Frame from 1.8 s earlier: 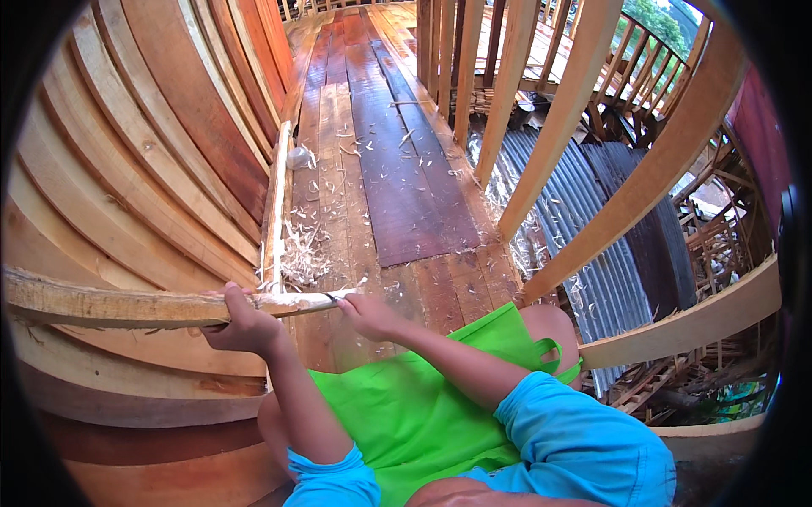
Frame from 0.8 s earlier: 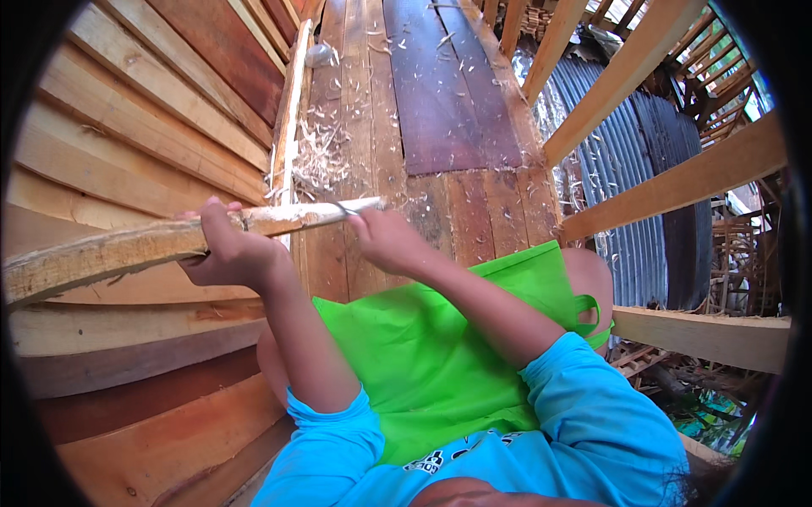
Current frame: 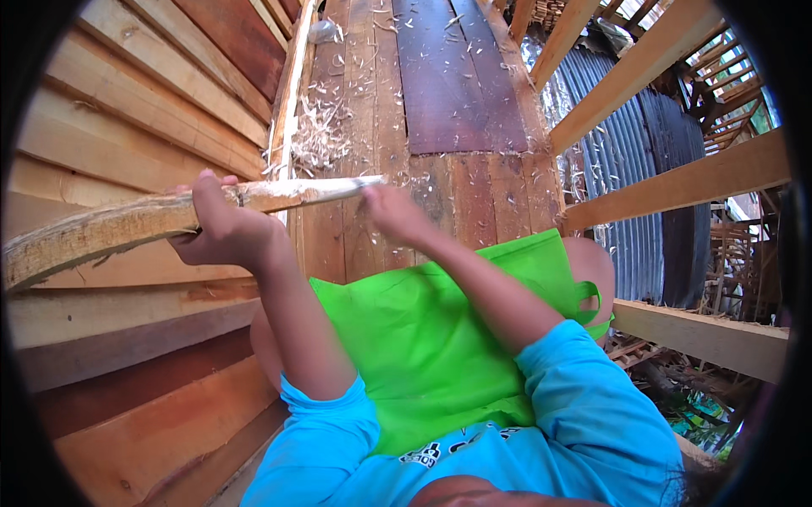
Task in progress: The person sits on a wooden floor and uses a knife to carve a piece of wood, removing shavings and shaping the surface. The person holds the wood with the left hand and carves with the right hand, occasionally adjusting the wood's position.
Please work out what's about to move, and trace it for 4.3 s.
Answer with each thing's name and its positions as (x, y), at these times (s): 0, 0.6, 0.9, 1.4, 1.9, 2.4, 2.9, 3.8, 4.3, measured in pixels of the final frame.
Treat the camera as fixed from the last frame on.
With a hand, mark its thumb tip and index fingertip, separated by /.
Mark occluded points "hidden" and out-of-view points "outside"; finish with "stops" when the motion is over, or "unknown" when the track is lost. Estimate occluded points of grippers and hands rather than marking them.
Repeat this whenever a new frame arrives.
long wooden stick with tapered end: (188, 209) (186, 215) (184, 221) (191, 212) (195, 209) (197, 208) (199, 212) (196, 209) (211, 213)
carving knife: (363, 185) (365, 183) (339, 193) (345, 190) (380, 182) (389, 195) (369, 186) (376, 184) (346, 187)

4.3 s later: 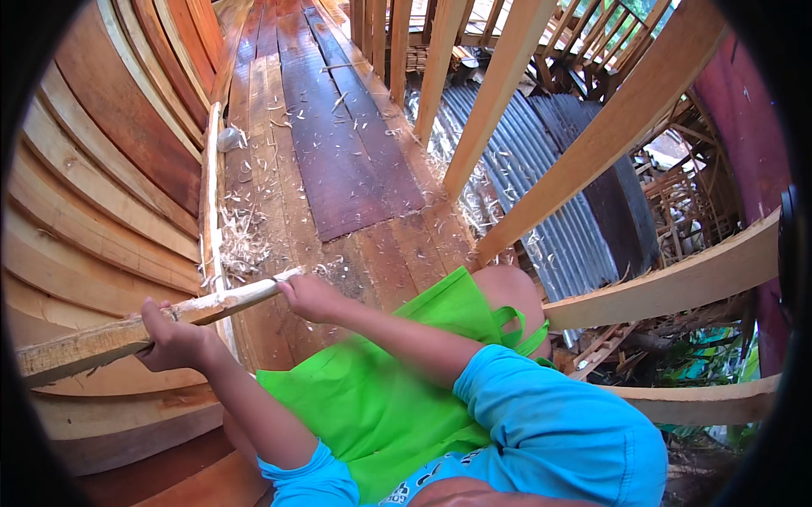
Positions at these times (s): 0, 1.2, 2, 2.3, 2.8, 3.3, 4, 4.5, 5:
long wooden stick with tapered end: (165, 322) (148, 326) (153, 326) stops
carving knife: (275, 280) (278, 280) (270, 281) (276, 281) (276, 282) (280, 279) (287, 274) (289, 271) (299, 267)

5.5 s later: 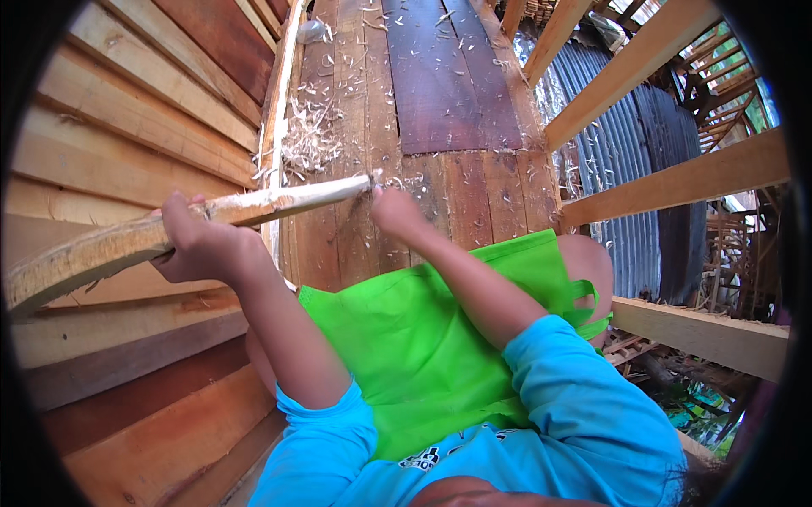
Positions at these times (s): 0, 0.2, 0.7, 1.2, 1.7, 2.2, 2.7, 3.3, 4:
long wooden stick with tapered end: (184, 223) (186, 218) (191, 213) (179, 223) (178, 218) (181, 218) (175, 223) (165, 239) (157, 251)
carving knife: (372, 181) (374, 176) (377, 181) (369, 180) (373, 182) (378, 177) (391, 192) (425, 164) (409, 157)
left hand: (175, 192)/(165, 203) (177, 190)/(167, 199) (185, 184)/(171, 196) (184, 194)/(180, 202) (193, 185)/(181, 195) (193, 189)/(189, 195) (186, 194)/(175, 200) (162, 210)/(147, 214) (140, 229)/(125, 236)
right hand: (371, 187)/(379, 205) (371, 185)/(377, 206) (378, 191)/(388, 209) (384, 211)/(390, 209) (381, 199)/(389, 205) (387, 200)/(389, 203) (388, 212)/(389, 214) (458, 164)/(461, 156) (441, 162)/(436, 151)

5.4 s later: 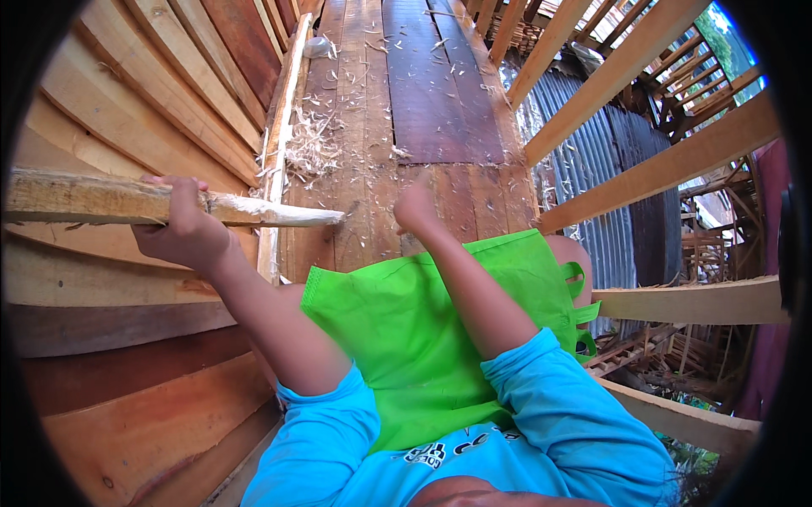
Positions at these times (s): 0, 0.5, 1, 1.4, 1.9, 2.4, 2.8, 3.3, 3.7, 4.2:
long wooden stick with tapered end: (171, 205) (178, 210) (183, 214) (193, 209) (200, 210) (192, 215) (186, 229) (191, 226) (192, 220) (198, 208)
carving knife: hidden (418, 196) (396, 178) (427, 205) (396, 165) (396, 182) (368, 169) (350, 160) (408, 152) (371, 106)
left hand: (180, 177)/(164, 175) (170, 179)/(150, 176) (169, 183)/(148, 181) (178, 182)/(152, 175) (178, 185)/(159, 174) (171, 194)/(150, 183) (156, 213)/(136, 196) (163, 206)/(144, 189) (172, 201)/(150, 184) (191, 184)/(169, 166)
right hand: (397, 205)/(427, 181) (396, 231)/(414, 214) (407, 191)/(400, 183) (446, 183)/(434, 178) (416, 150)/(404, 144) (414, 161)/(406, 163) (396, 170)/(389, 162) (380, 155)/(374, 150) (422, 133)/(413, 129) (391, 124)/(391, 116)

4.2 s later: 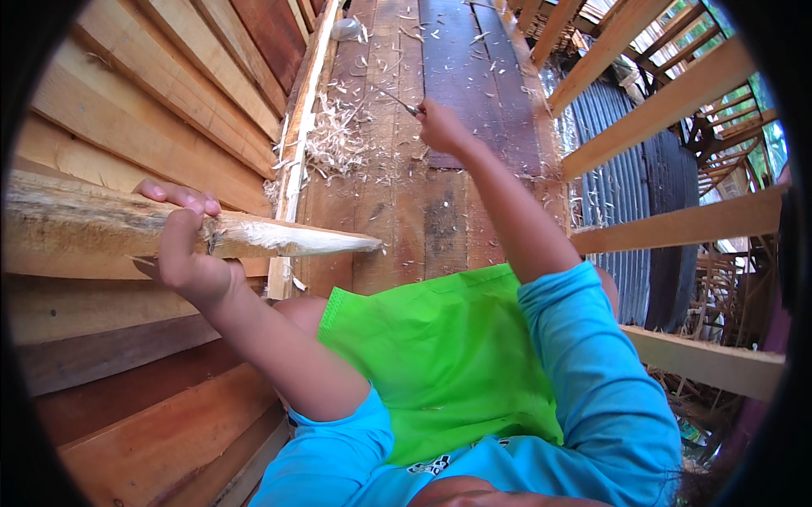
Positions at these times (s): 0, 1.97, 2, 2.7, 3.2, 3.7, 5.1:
long wooden stick with tapered end: (197, 234) (178, 229) (178, 230) (179, 239) (185, 240) (187, 239) (178, 248)
carving knife: (398, 101) (379, 216) (380, 213) (406, 164) (407, 144) (378, 146) (418, 230)
left hand: (187, 209)/(162, 184) (186, 206)/(163, 182) (186, 207)/(162, 183) (185, 220)/(159, 194) (185, 221)/(161, 195) (183, 220)/(160, 194) (172, 230)/(147, 203)
right hand: (419, 123)/(420, 113) (380, 232)/(377, 224) (381, 227)/(379, 217) (431, 146)/(419, 142) (437, 130)/(422, 127) (408, 130)/(397, 127) (443, 202)/(430, 204)

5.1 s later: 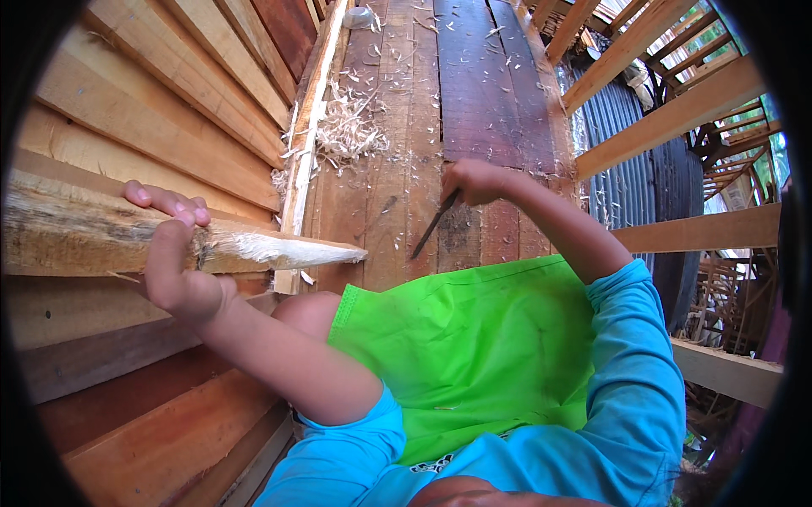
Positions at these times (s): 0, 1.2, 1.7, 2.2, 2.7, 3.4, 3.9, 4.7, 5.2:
long wooden stick with tapered end: (184, 241) (175, 216) (157, 226) (158, 220) (160, 219) (158, 227) (168, 234) (181, 210) (176, 216)
carving knife: (433, 224) (450, 127) (388, 186) (409, 142) (402, 152) (423, 102) (408, 126) (419, 64) (394, 91)
left hand: (178, 220)/(149, 189) (192, 196)/(162, 166) (179, 203)/(153, 177) (187, 196)/(159, 166) (184, 198)/(158, 167) (189, 209)/(159, 172) (188, 212)/(157, 183) (202, 185)/(169, 155) (208, 189)/(171, 153)
right hand: (460, 197)/(447, 199) (440, 153)/(450, 134) (382, 213)/(387, 188) (423, 192)/(427, 165) (419, 187)/(418, 171) (430, 127)/(427, 121) (412, 140)/(409, 136) (422, 82)/(423, 80) (405, 97)/(391, 91)

